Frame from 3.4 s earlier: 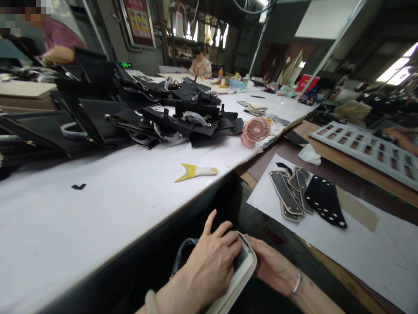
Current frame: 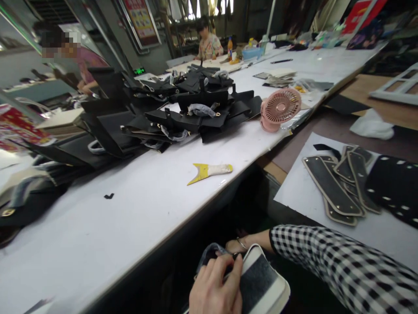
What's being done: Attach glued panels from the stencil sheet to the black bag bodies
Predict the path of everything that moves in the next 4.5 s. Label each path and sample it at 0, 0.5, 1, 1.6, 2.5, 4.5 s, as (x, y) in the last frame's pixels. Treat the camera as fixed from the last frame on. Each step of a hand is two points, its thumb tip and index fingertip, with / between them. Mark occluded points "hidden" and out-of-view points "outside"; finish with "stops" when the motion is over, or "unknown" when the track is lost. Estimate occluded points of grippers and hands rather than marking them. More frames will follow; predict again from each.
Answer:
black bag with white-edged base panel: (251, 283) (255, 281) (256, 291) outside outside outside

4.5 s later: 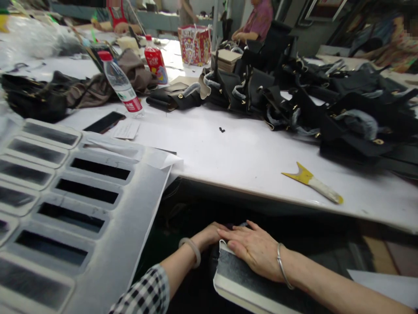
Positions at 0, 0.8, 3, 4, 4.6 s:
black bag with white-edged base panel: (261, 288) (280, 288) (263, 275) (271, 283) (278, 285)
right hand: (229, 243)/(216, 233) (278, 264)/(260, 249) unknown

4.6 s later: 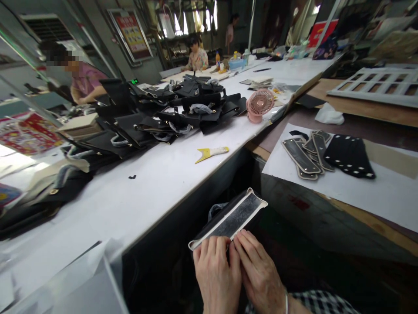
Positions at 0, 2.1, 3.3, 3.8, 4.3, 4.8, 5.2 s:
black bag with white-edged base panel: (227, 225) (225, 224) (239, 210) (241, 213) (241, 216) stops
yellow forked scraper tool: (211, 153) (211, 153) hidden hidden hidden (282, 225) (277, 222)
left hand: (228, 243)/(232, 248) (169, 215)/(182, 215) (272, 172)/(266, 205) (273, 179)/(266, 210) (263, 208)/(272, 207) (264, 205)/(271, 195) (264, 203)/(269, 189)
right hand: (243, 260)/(233, 243) (262, 181)/(256, 176) unknown

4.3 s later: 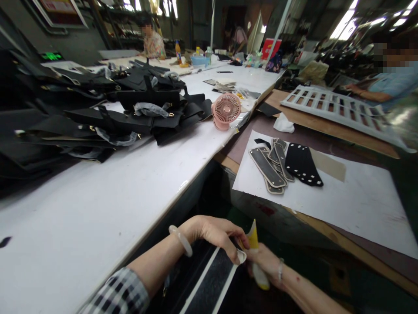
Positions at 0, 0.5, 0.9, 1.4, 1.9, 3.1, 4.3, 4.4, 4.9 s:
black bag with white-edged base panel: (212, 281) (217, 276) (216, 275) (217, 273) (216, 274) (213, 286) (217, 281) (214, 280) (216, 277)
yellow forked scraper tool: hidden (265, 274) (258, 270) (252, 270) (241, 269) hidden hidden (214, 225) (237, 219)
left hand: (243, 275)/(251, 253) (243, 263)/(247, 228) (243, 260)/(243, 220) (240, 257)/(244, 220) (241, 256)/(249, 219) (222, 237)/(227, 231) (221, 238)/(225, 250) (220, 238)/(224, 252) (216, 240)/(204, 217)

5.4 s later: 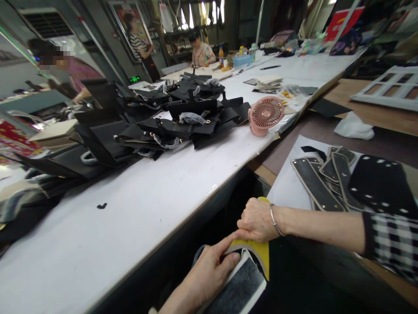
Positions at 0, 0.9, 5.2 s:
black bag with white-edged base panel: (238, 286) (237, 296) outside
yellow forked scraper tool: (259, 244) (262, 252) outside
left hand: (238, 255)/(241, 236) (239, 257)/(245, 259) outside
right hand: (233, 234)/(247, 230) (235, 237)/(251, 238) outside

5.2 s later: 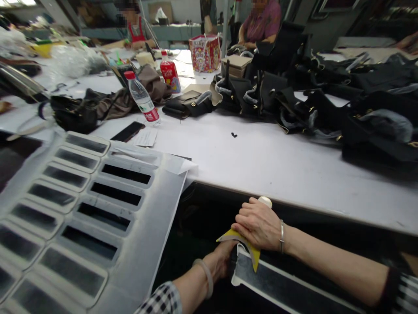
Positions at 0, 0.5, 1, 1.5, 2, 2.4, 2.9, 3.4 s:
black bag with white-edged base panel: (278, 286) (273, 282) (267, 278) (269, 279) (269, 280) (283, 291) (288, 293) (279, 282)
yellow forked scraper tool: (248, 239) (245, 237) (241, 237) (246, 237) (249, 241) (256, 258) (274, 255) (243, 230)
right hand: (232, 225)/(244, 229) (223, 234)/(237, 231) (221, 235)/(233, 231) (224, 238)/(236, 234) (228, 240)/(240, 237) (235, 245)/(247, 248) (260, 237)/(271, 251) (234, 245)/(235, 241)

